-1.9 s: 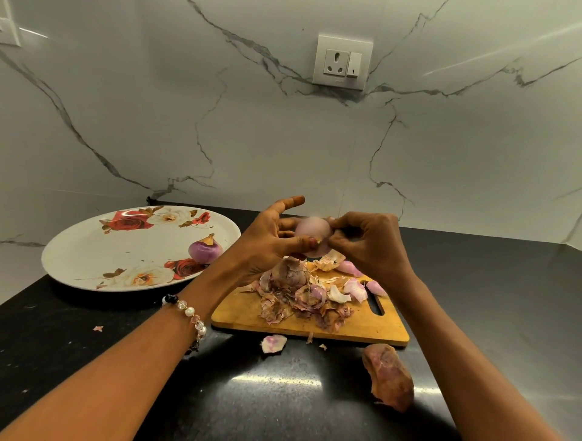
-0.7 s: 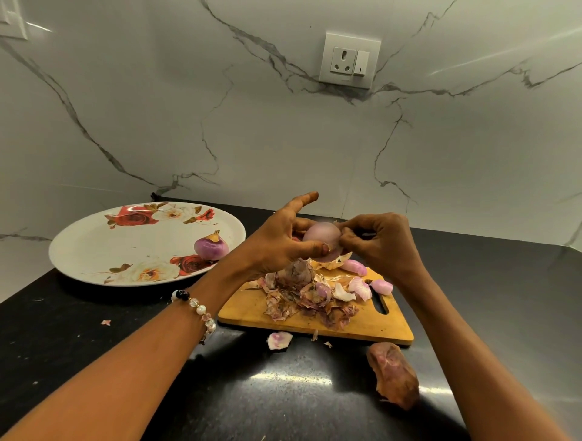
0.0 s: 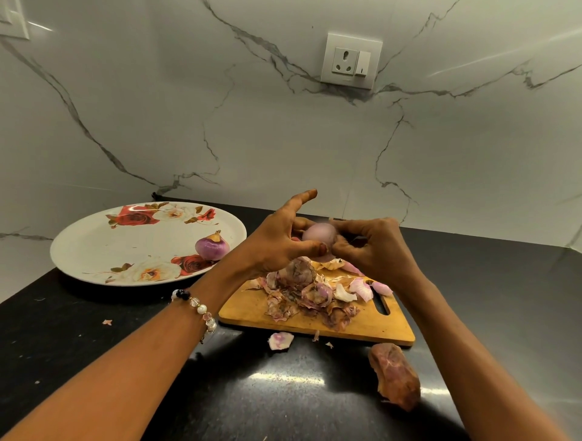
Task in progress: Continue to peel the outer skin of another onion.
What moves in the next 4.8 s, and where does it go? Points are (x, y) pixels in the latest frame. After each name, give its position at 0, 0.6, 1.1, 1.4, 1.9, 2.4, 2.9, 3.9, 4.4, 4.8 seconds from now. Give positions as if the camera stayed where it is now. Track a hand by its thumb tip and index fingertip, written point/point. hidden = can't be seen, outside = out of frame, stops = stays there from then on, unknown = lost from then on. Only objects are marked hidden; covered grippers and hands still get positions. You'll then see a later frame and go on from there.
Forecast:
left hand: (325, 249)/(317, 189) (325, 252)/(317, 189) (324, 253)/(317, 189) (326, 252)/(317, 186) (326, 241)/(305, 181) (328, 249)/(314, 183) (324, 251)/(314, 184) (324, 253)/(314, 184) (320, 246)/(311, 179) (321, 245)/(306, 179)
right hand: (331, 238)/(331, 219) (330, 239)/(331, 224) (333, 239)/(332, 229) (341, 231)/(338, 223) (332, 230)/(335, 226) (352, 223)/(353, 223) (332, 237)/(331, 220) (337, 234)/(339, 229) (347, 220)/(348, 217) (336, 229)/(336, 219)

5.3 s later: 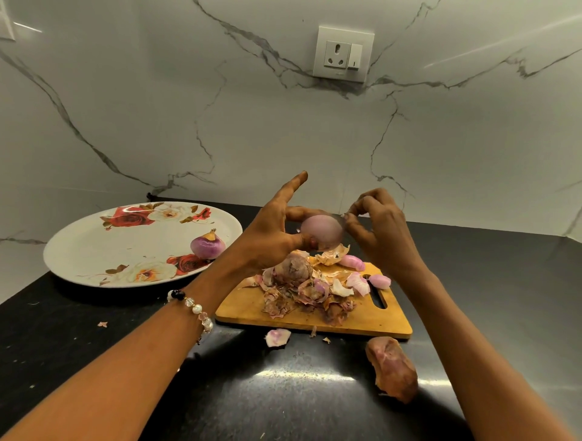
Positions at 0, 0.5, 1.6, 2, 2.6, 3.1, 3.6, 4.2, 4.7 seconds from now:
partly peeled pale purple onion: (321, 233) (315, 234) (314, 232) (320, 225) (315, 221) (319, 223) (316, 223) (322, 221) (316, 220)
left hand: (318, 243)/(303, 175) (313, 243)/(306, 175) (311, 241)/(302, 172) (311, 233)/(301, 167) (312, 226)/(302, 183) (320, 229)/(302, 180) (326, 228)/(299, 176) (321, 226)/(298, 174) (322, 229)/(297, 172)
right hand: (343, 216)/(349, 218) (329, 225)/(327, 214) (332, 224)/(330, 216) (340, 222)/(341, 219) (328, 219)/(329, 200) (339, 214)/(338, 204) (329, 222)/(336, 216) (345, 212)/(347, 212) (331, 218)/(332, 202)

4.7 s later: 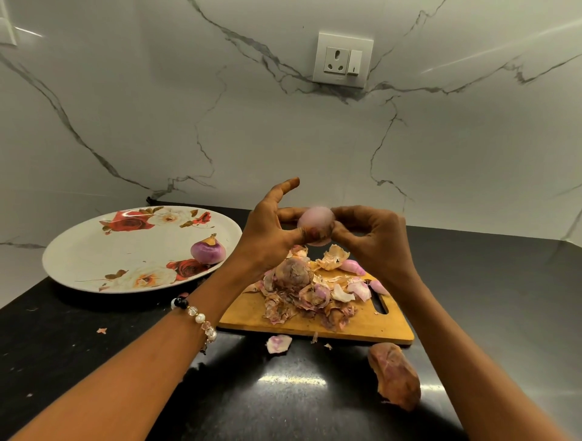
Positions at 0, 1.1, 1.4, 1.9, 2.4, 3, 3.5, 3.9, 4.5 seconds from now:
partly peeled pale purple onion: (316, 225) (319, 230) (321, 225) (318, 230) (327, 225) (312, 219) (319, 229) (323, 235) (322, 237)
left hand: (322, 234)/(298, 177) (322, 235)/(297, 182) (320, 229)/(295, 178) (329, 237)/(294, 182) (325, 229)/(300, 179) (295, 211)/(313, 204) (302, 202)/(318, 224) (317, 234)/(328, 213) (318, 238)/(324, 216)
right hand: (331, 224)/(333, 207) (337, 224)/(335, 214) (347, 215)/(345, 201) (329, 229)/(338, 227) (347, 217)/(350, 222) (334, 228)/(338, 202) (322, 245)/(326, 211) (319, 253)/(331, 215) (315, 256)/(328, 222)

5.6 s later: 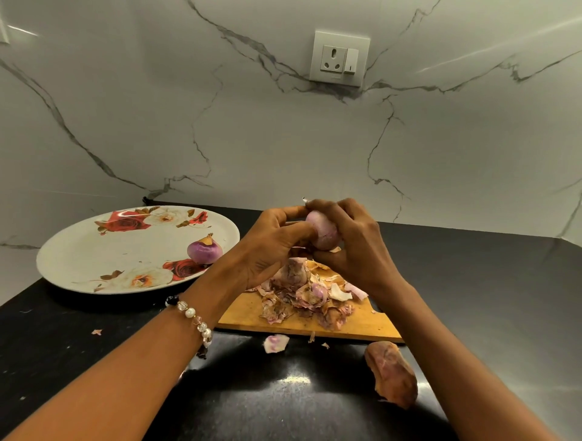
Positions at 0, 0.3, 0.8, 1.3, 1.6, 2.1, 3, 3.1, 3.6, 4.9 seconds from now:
left hand: (317, 227)/(322, 211) (314, 230)/(326, 217) (313, 228)/(327, 217) (305, 236)/(319, 220) (309, 227)/(319, 219) (304, 232)/(318, 214) (306, 228)/(320, 217) (313, 230)/(319, 216) (312, 229)/(320, 219) (300, 233)/(314, 221)
right hand: (304, 250)/(311, 199) (306, 251)/(315, 204) (304, 243)/(324, 196) (302, 251)/(318, 194) (301, 253)/(317, 195) (302, 246)/(324, 193) (307, 244)/(330, 194) (306, 244)/(328, 194) (307, 242)/(330, 191) (302, 244)/(329, 196)

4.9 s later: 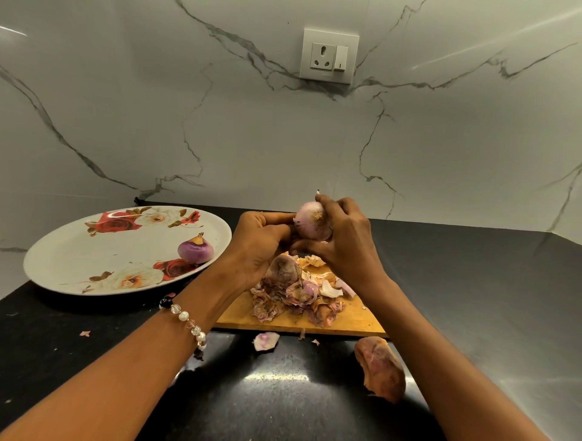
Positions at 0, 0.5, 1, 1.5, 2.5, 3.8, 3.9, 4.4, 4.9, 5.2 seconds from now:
left hand: (290, 230)/(303, 219) (294, 220)/(294, 219) (286, 218)/(290, 231) (301, 218)/(299, 213) (294, 218)/(297, 217) (290, 208)/(291, 203) (301, 213)/(299, 209) (283, 231)/(294, 215) (293, 229)/(296, 218) (297, 219)/(301, 221)
right hand: (292, 242)/(318, 194) (290, 245)/(317, 203) (286, 243)/(315, 205) (285, 244)/(308, 195) (295, 244)/(313, 190) (292, 237)/(315, 200) stops

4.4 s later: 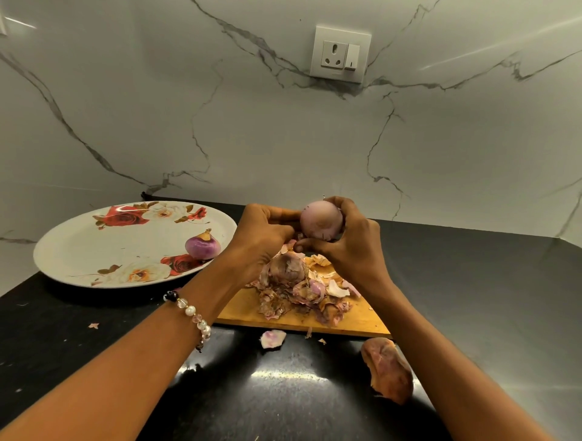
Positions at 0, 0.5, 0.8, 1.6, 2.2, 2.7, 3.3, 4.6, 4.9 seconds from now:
left hand: (291, 229)/(302, 214) (301, 228)/(304, 217) (306, 217)/(309, 220) (306, 224)/(306, 223) (309, 221)/(306, 220) (295, 224)/(295, 225) (303, 222)/(301, 213) (300, 226)/(304, 214) (308, 222)/(310, 217)
right hand: (293, 242)/(323, 200) (295, 242)/(322, 201) (299, 238)/(326, 200) (295, 243)/(321, 203) (302, 236)/(330, 200) (299, 233)/(329, 195) (291, 244)/(319, 201) (300, 241)/(316, 198) (305, 237)/(323, 199)

